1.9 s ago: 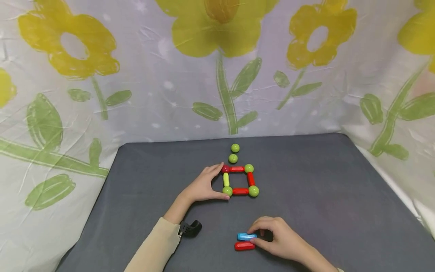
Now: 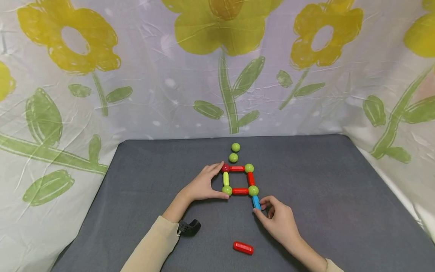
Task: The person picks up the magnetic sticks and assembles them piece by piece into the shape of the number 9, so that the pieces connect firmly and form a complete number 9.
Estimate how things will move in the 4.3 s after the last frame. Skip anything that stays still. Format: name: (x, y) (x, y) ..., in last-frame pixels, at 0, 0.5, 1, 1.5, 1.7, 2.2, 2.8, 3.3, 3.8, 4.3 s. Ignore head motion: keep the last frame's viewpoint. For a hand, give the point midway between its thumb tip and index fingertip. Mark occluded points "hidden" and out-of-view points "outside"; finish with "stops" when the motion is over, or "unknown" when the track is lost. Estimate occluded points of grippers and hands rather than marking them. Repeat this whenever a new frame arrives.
green magnetic ball: (234, 158) (234, 158) (234, 158) (234, 158) (234, 158) (233, 157) (238, 159) (261, 211) (265, 228) (259, 222)
right hand: (251, 207) (249, 207) (249, 206) (246, 174) (238, 160) (228, 156) (232, 160) (254, 210) (257, 227) (253, 223)

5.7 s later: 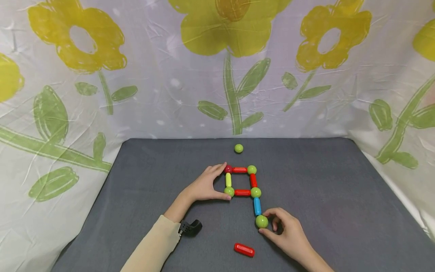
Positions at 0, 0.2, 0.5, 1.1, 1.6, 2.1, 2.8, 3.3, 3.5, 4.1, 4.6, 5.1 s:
red magnetic stick: (244, 249) (244, 249) (244, 249) (244, 249) (244, 249) (244, 249) (244, 249) (244, 249) (244, 252) (241, 222) (245, 219) (244, 219)
right hand: (255, 222) (255, 222) (255, 222) (258, 220) (251, 205) (245, 177) stops

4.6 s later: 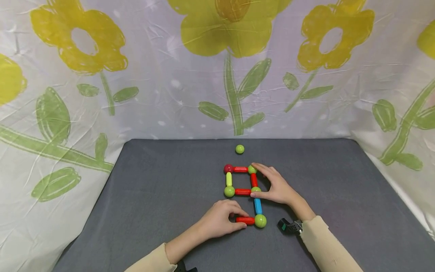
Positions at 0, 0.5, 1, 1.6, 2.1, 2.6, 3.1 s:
green magnetic ball: (240, 150) (240, 150) (240, 150) (240, 150) (236, 178) (230, 215) (230, 215)
left hand: (242, 220) (242, 213) (233, 147) (237, 149) (233, 178) (228, 214) (228, 214)
right hand: (246, 178) (246, 177) (246, 178) (246, 178) (246, 178) (247, 182) (243, 223)

